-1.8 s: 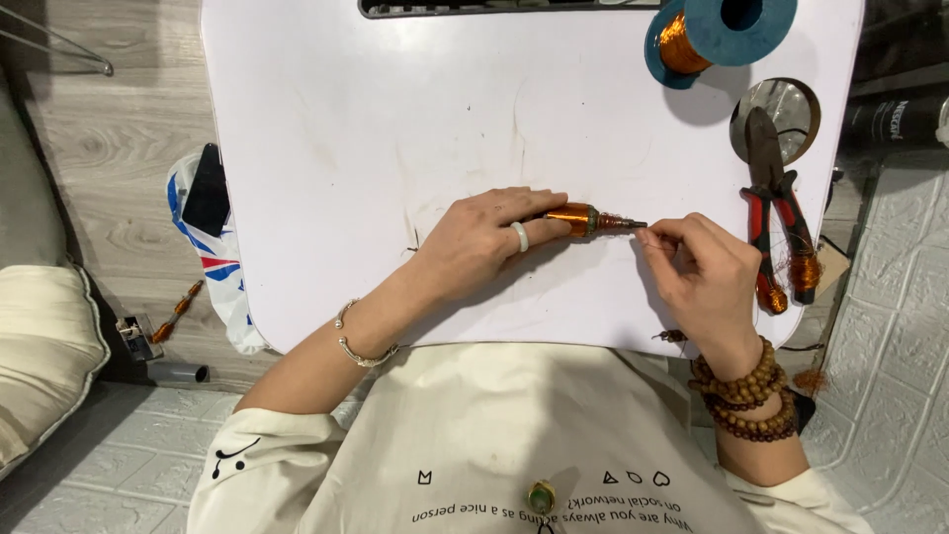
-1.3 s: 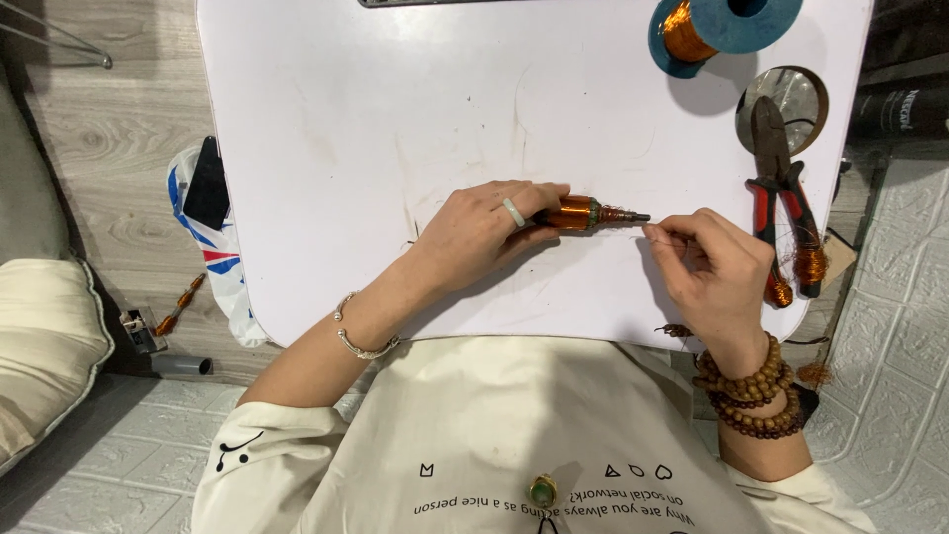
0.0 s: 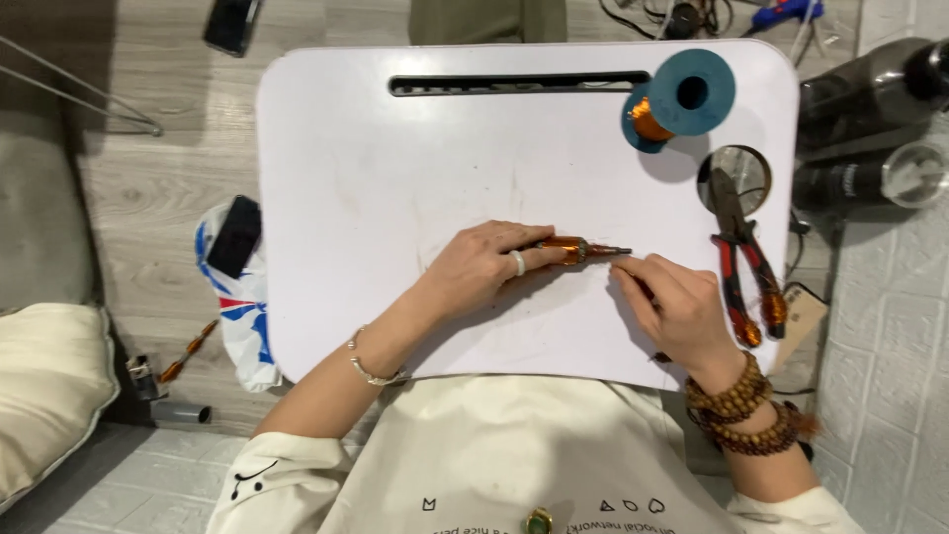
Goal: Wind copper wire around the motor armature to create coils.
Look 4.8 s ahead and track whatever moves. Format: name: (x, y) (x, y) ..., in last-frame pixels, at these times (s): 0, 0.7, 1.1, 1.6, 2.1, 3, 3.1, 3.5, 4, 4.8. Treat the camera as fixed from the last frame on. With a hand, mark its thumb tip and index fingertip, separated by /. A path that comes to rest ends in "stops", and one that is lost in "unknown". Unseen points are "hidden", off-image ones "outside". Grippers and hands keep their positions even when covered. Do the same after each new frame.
thin copper wire strand: hidden (609, 259) (608, 261) (606, 260) (605, 260) hidden hidden hidden (590, 251) (575, 272)
left hand: (552, 267)/(572, 251) (554, 269)/(569, 249) (552, 266)/(568, 252) (549, 267)/(567, 249) (550, 266)/(569, 251) (547, 254)/(567, 231) (548, 255)/(568, 234) (550, 263)/(571, 238) (549, 268)/(565, 251) (565, 283)/(570, 263)
right hand: (614, 265)/(612, 263) (614, 265)/(614, 266) (614, 267)/(612, 267) (612, 273)/(612, 270) (608, 267)/(605, 263) (596, 256)/(594, 240) (595, 258)/(595, 240) (589, 261)/(589, 243) (593, 261)/(591, 257) (579, 276)/(575, 275)

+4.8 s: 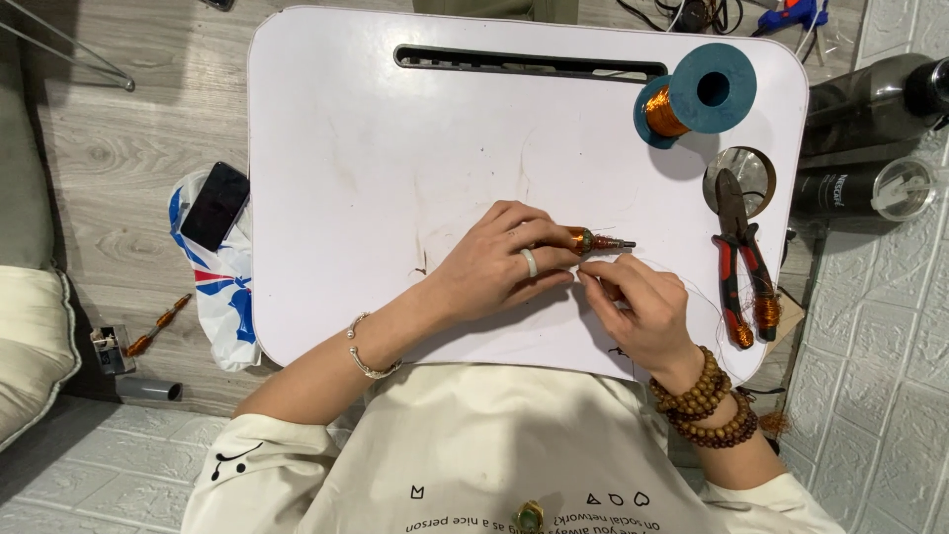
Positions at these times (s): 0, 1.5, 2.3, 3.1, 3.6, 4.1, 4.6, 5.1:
thin copper wire strand: (581, 267) (605, 252) (601, 250) (599, 245) (597, 246) hidden hidden hidden
left hand: (571, 277)/(578, 257) (557, 251)/(568, 242) (555, 250)/(569, 239) (555, 253)/(569, 245) (557, 254)/(569, 242) (558, 247)/(571, 229) (549, 245)/(562, 216) (545, 247)/(560, 220)
right hand: (585, 271)/(581, 269) (607, 257)/(605, 255) (607, 254)/(605, 254) (604, 247)/(600, 246) (599, 249)/(598, 249) (587, 246)/(588, 242) (600, 243)/(601, 237) (596, 245)/(595, 245)

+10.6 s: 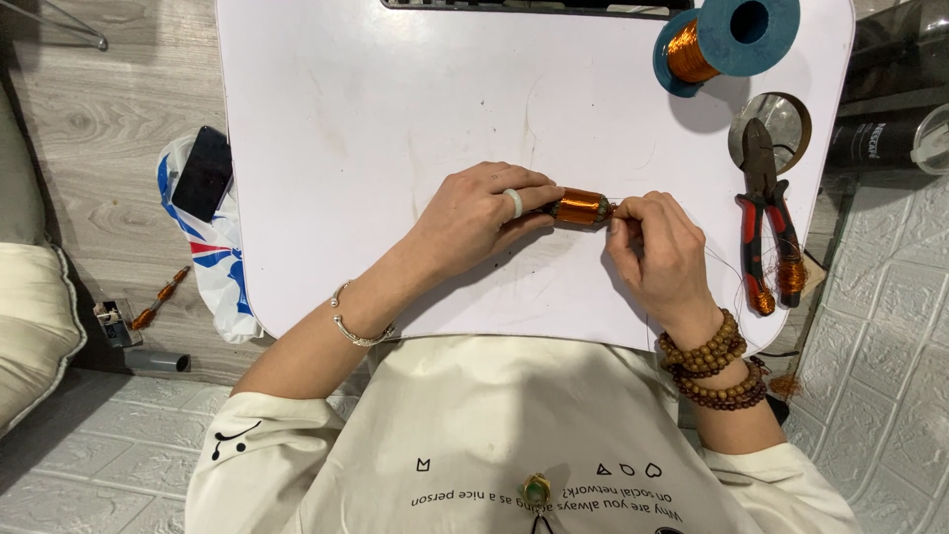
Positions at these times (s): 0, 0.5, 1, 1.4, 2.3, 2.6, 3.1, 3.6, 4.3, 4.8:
thin copper wire strand: (614, 212) (615, 213) (613, 213) (611, 213) (628, 219) (656, 241) (660, 238) (661, 240) (646, 216) (606, 219)
left hand: (550, 216)/(558, 193) (552, 216)/(559, 194) (552, 216)/(559, 193) (551, 215)/(558, 192) (552, 217)/(557, 193) (568, 233)/(574, 194) (591, 276)/(588, 262) (523, 208)/(523, 202) (548, 216)/(546, 207) (547, 213)/(546, 208)
right hand: (619, 215)/(618, 215) (619, 215)/(618, 217) (614, 216)/(614, 218) (613, 218)/(612, 217) (630, 225)/(628, 220) (656, 247)/(657, 247) (601, 268)/(598, 269) (657, 240)/(660, 234) (600, 223)/(603, 212) (606, 224)/(609, 219)

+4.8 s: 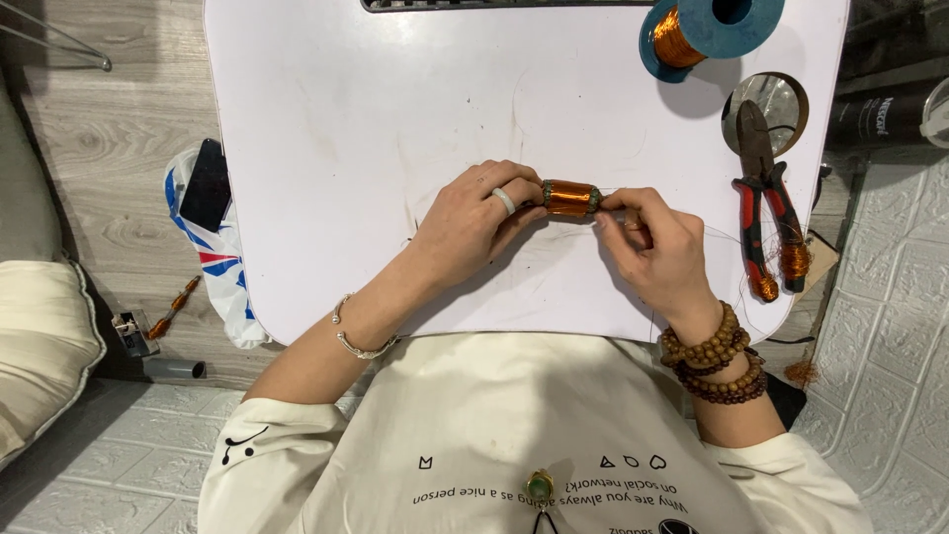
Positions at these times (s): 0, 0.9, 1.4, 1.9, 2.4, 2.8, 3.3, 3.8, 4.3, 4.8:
left hand: (539, 206)/(538, 202) (541, 207)/(540, 203) (540, 209)/(539, 202) (544, 208)/(538, 203) (545, 208)/(536, 201) (546, 207)/(538, 198) (547, 211)/(543, 192) (549, 207)/(549, 187) (542, 197)/(558, 182) (536, 196)/(564, 180)
right hand: (602, 215)/(605, 209) (620, 197)/(618, 197) (605, 210)/(608, 206) (605, 213)/(611, 211) (606, 210)/(614, 210) (607, 209)/(613, 209) (613, 200)/(618, 191) (613, 198)/(609, 186) stops

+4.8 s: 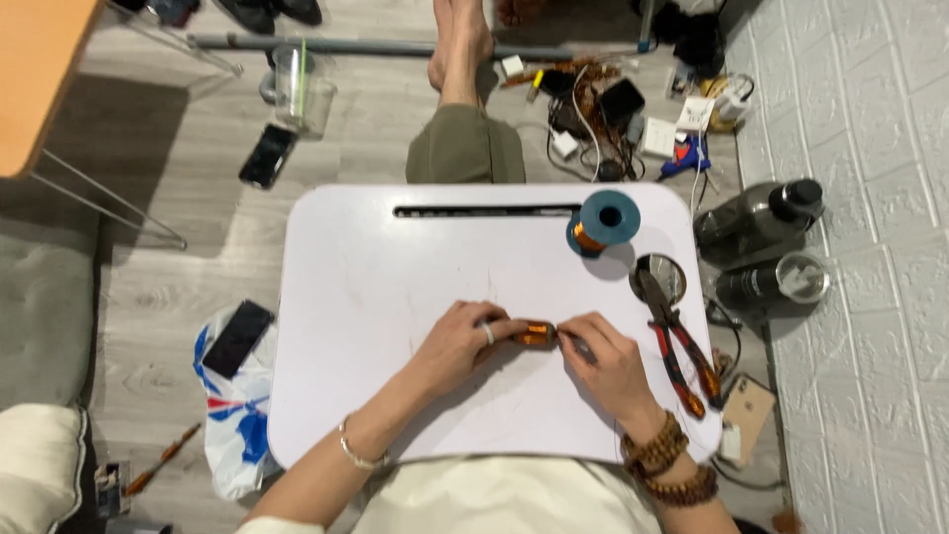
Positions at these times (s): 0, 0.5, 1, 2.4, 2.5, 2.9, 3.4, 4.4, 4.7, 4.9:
thin copper wire strand: hidden hidden hidden hidden (594, 346) (592, 343) (591, 349) (575, 341) stops
left hand: (506, 338)/(526, 326) (498, 336)/(525, 326) (478, 336)/(530, 324) (503, 352)/(525, 336) (506, 355)/(525, 339) (533, 391)/(533, 381) (530, 391)/(521, 394) (499, 351)/(503, 329) stops
right hand: (560, 336)/(557, 331) (562, 333)/(556, 328) (561, 339)/(559, 329) (597, 342)/(600, 312) (604, 343)/(603, 323) (558, 371)/(557, 366) (547, 394)/(539, 391) (574, 355)/(570, 356) stops

